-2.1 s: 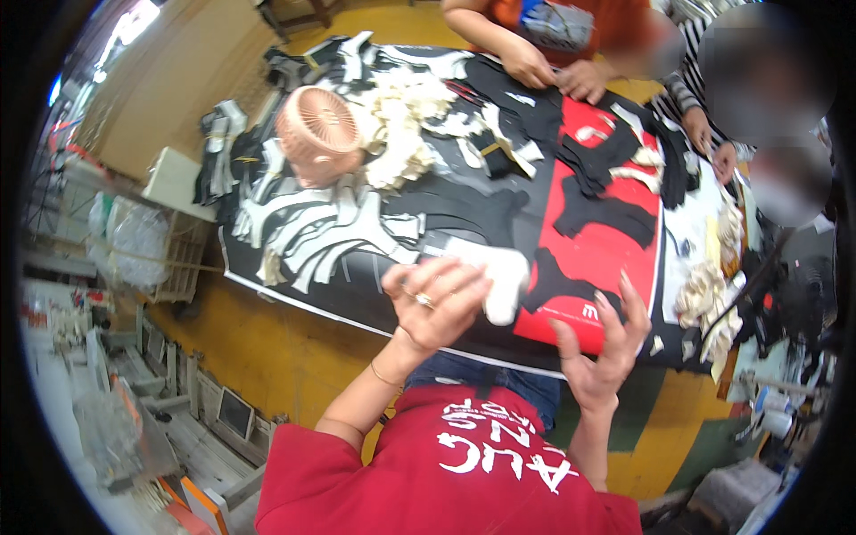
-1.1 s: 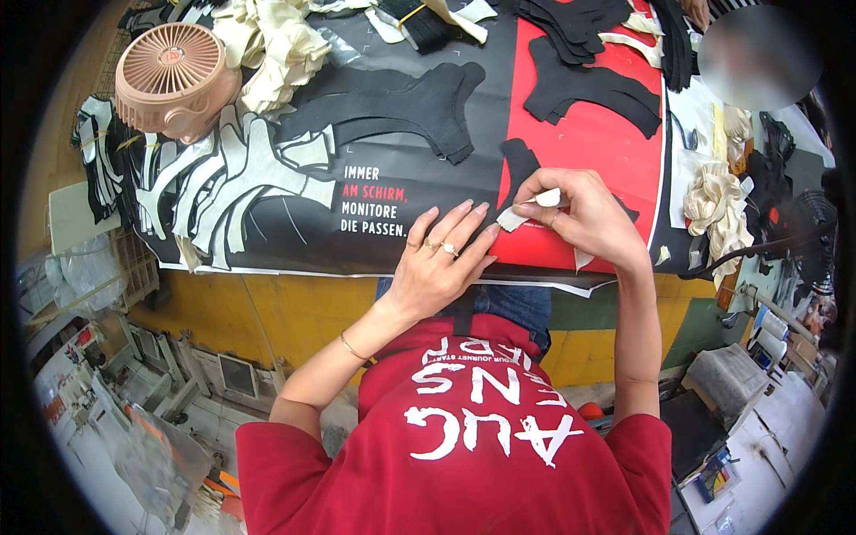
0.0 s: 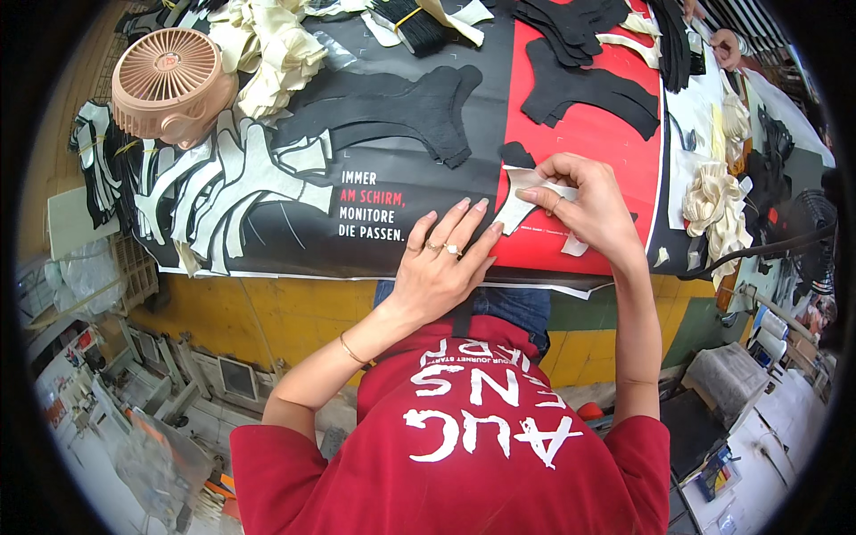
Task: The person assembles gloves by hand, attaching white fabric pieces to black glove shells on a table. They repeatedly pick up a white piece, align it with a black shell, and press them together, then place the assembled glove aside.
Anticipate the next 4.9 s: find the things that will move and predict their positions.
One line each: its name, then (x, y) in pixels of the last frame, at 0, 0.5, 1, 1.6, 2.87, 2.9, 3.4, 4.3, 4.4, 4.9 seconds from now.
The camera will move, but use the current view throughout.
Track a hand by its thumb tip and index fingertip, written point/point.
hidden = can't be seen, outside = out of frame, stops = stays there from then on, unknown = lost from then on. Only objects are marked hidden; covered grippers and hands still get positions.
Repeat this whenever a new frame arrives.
left hand: (483, 257)/(498, 226) (485, 259)/(498, 226) (509, 207)/(522, 164) (474, 214)/(527, 181) (553, 275)/(560, 192) (554, 277)/(561, 192) (556, 274)/(562, 194) (561, 267)/(569, 196) (561, 267)/(570, 196) (569, 258)/(584, 190)
right hand: (526, 192)/(538, 179) (523, 197)/(542, 169) (524, 191)/(543, 148) (582, 202)/(583, 217) (594, 212)/(599, 215) (595, 215)/(599, 218) (592, 200)/(598, 204) (607, 216)/(613, 213) (612, 218)/(623, 209) (569, 235)/(604, 199)

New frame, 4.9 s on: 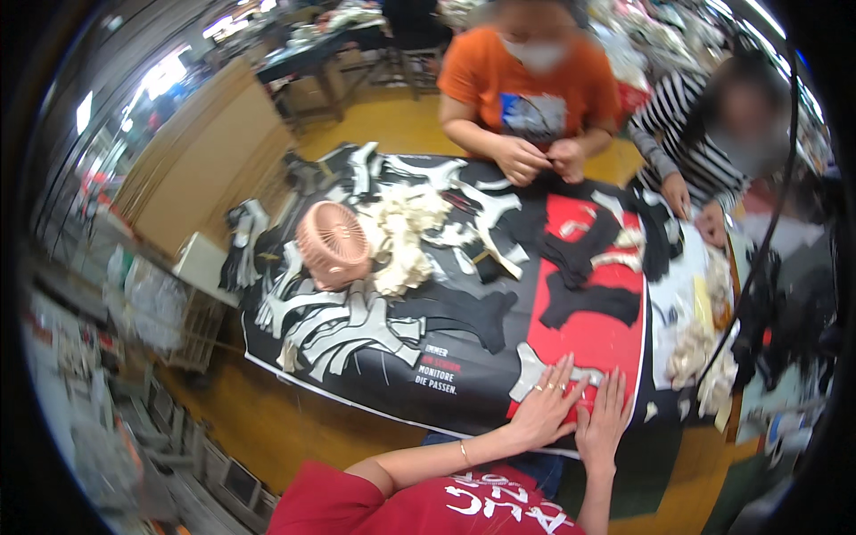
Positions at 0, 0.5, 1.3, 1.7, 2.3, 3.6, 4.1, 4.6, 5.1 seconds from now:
white Y-shaped fabric piece: (542, 374) (542, 374) (552, 389) (532, 389) (332, 311) (359, 327) stops
black Y-shaped glove shell: hidden hidden (550, 401) (524, 404) (339, 318) hidden hidden hidden hidden
left hand: (576, 425)/(586, 372) (575, 416)/(588, 368) (554, 408)/(549, 371) (519, 402)/(517, 379) (336, 316)/(319, 292) (680, 371)/(686, 368) (690, 374)/(696, 368) (450, 207)/(455, 200) (458, 195)/(460, 188)
right hand: (576, 407)/(606, 378) (579, 397)/(600, 373) (595, 407)/(599, 383) (589, 422)/(596, 400) (600, 404)/(608, 398) (695, 372)/(697, 373) (705, 382)/(710, 376) (722, 434)/(725, 430) (722, 432)/(725, 428)

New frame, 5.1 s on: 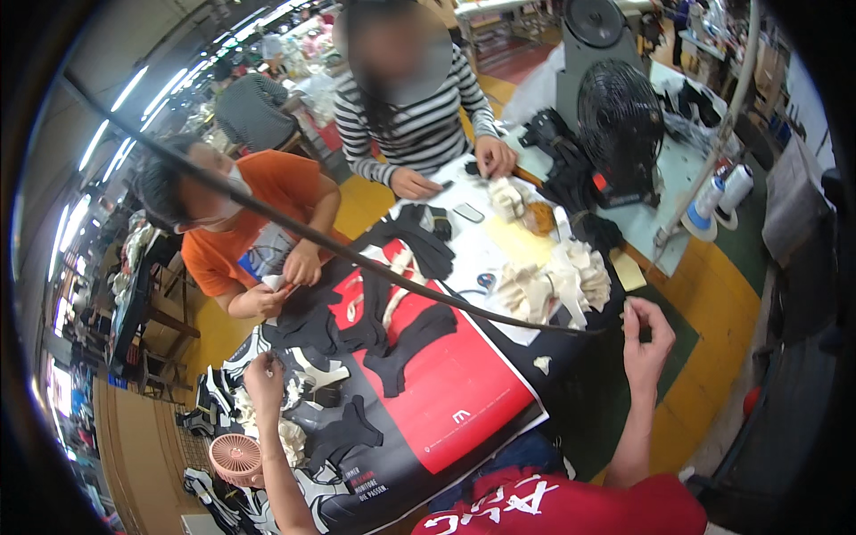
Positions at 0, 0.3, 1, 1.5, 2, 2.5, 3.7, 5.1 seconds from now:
thread snips: (269, 365) (408, 337) (568, 284) (561, 282) (553, 281) (557, 264) (512, 236) (512, 236)
bundle of cream fabric pieces: (555, 285) (555, 285) (552, 279) (541, 284) stops
left hand: (273, 362)/(271, 355) (405, 339)/(406, 331) (537, 311)/(540, 288) (537, 322)/(546, 292) (539, 317)/(546, 291) (540, 315)/(548, 290) (486, 408)/(485, 393) (529, 305)/(522, 283)
right hand: (629, 308)/(629, 301) (546, 327)/(545, 308) (574, 296)/(573, 273) (572, 291)/(565, 269) (563, 285)/(553, 270) (560, 275)/(559, 256) (540, 289)/(547, 267) (556, 278)/(564, 268)

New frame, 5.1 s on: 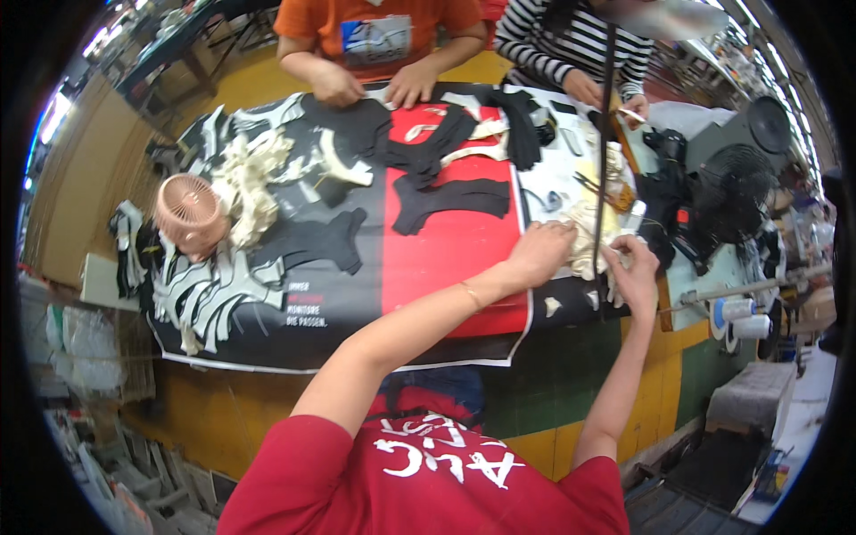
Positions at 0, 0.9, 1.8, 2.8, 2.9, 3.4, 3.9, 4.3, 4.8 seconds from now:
bundle of cream fabric pieces: (591, 245) (610, 255) (608, 241) stops
white Y-shaped fabric piece: hidden (648, 227) (687, 279) (423, 323) (420, 319) (427, 315) (431, 289) (472, 284) (449, 280)
left hand: (566, 252)/(574, 230) (561, 258)/(567, 237) (559, 177)/(556, 187) (414, 285)/(425, 314) (408, 279)/(421, 305) (393, 285)/(407, 276) (404, 283)/(406, 269) (452, 302)/(452, 297) (413, 293)/(423, 297)
right hand: (604, 250)/(614, 249) (648, 244)/(641, 243) (719, 286)/(719, 273) (441, 290)/(444, 287) (434, 289)/(433, 278) (428, 301)/(436, 288) (437, 293)/(435, 275) (478, 272)/(487, 278) (459, 262)/(470, 266)

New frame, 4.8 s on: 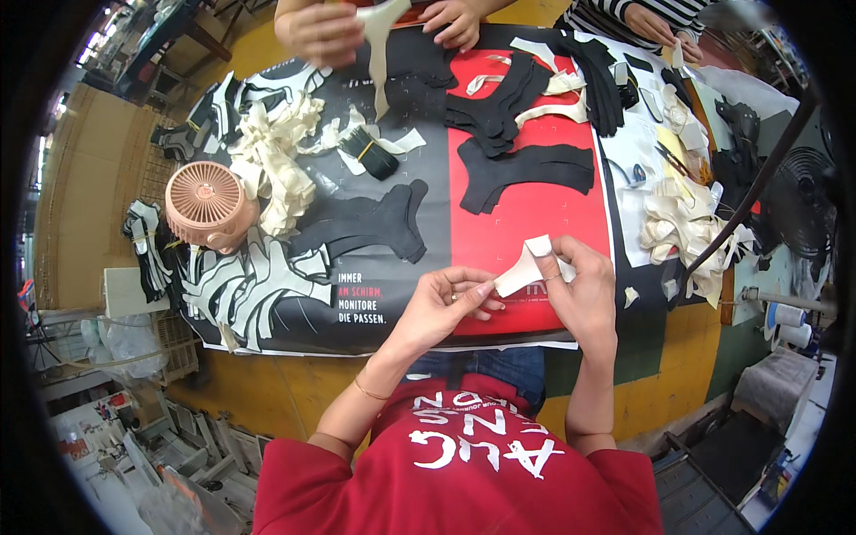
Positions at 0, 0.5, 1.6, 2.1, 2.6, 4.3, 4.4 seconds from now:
white Y-shaped fabric piece: (527, 269) (501, 250) (537, 260) (533, 256) (515, 259) (484, 258) (483, 259)
left hand: (486, 284)/(496, 285) (477, 286)/(482, 276) (488, 303)/(497, 288) (486, 297)/(491, 284) (473, 274)/(474, 270) (471, 261)/(470, 248) (472, 261)/(471, 249)
right hand: (541, 250)/(550, 252) (505, 290)/(517, 276) (511, 305)/(511, 297) (506, 301)/(505, 297) (515, 302)/(510, 302) (523, 276)/(515, 265) (520, 277)/(513, 267)

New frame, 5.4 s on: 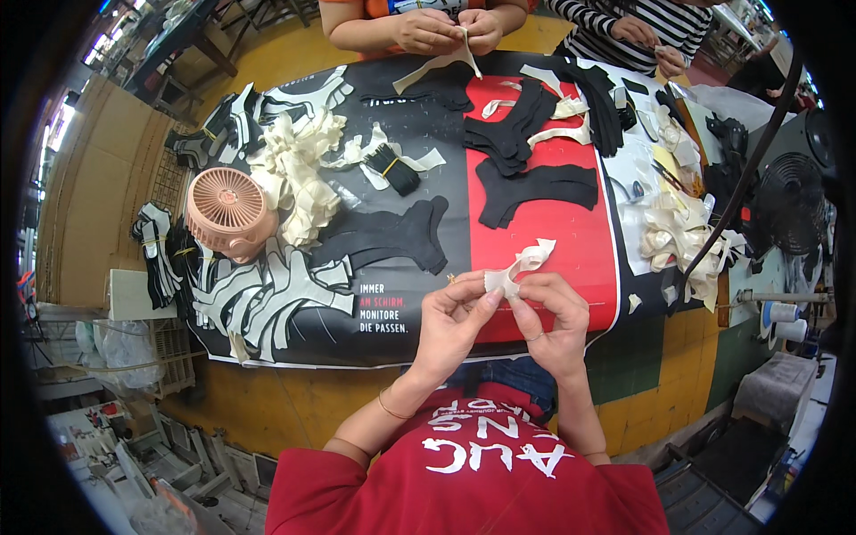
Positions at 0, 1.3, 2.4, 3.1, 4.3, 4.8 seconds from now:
white Y-shaped fabric piece: (508, 277) (525, 262) (527, 265) (508, 280) (683, 382) (630, 333)
white backing paper: hidden hidden hidden (503, 273) (590, 77) hidden
left hand: (495, 295)/(501, 281) (504, 303)/(511, 281) (500, 304)/(506, 287) (479, 297)/(490, 297) (578, 73)/(591, 83) (613, 292)/(608, 265)
right hand: (511, 303)/(514, 291) (520, 299)/(523, 290) (511, 303)/(516, 298) (513, 323)/(517, 296) (685, 399)/(695, 376) (616, 334)/(622, 344)

